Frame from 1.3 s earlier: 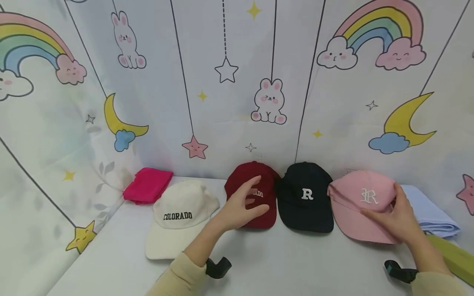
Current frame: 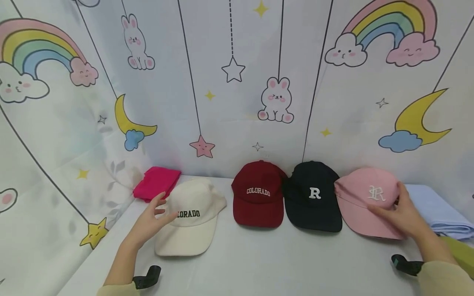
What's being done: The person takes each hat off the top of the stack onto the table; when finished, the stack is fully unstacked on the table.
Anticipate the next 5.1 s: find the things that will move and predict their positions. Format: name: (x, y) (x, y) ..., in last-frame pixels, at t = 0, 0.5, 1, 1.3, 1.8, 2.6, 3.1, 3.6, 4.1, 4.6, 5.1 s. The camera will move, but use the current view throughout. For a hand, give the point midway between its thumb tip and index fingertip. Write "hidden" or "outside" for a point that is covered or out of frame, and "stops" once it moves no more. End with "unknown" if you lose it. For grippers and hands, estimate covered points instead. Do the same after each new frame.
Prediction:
white COLORADO baseball cap: (190, 216) (190, 216) (190, 216) (190, 216) (190, 216) (187, 217) (185, 215) (188, 211) (194, 205) (198, 197) (202, 190)
left hand: (171, 204) (172, 211) (172, 214) (172, 215) (172, 215) (172, 215) (168, 215) (171, 211) (177, 205) (181, 196) (187, 190)
right hand: (387, 192) (390, 183) (335, 161) (286, 165) (231, 181) (207, 210) (203, 208) (205, 204) (211, 198) (215, 189) (219, 183)

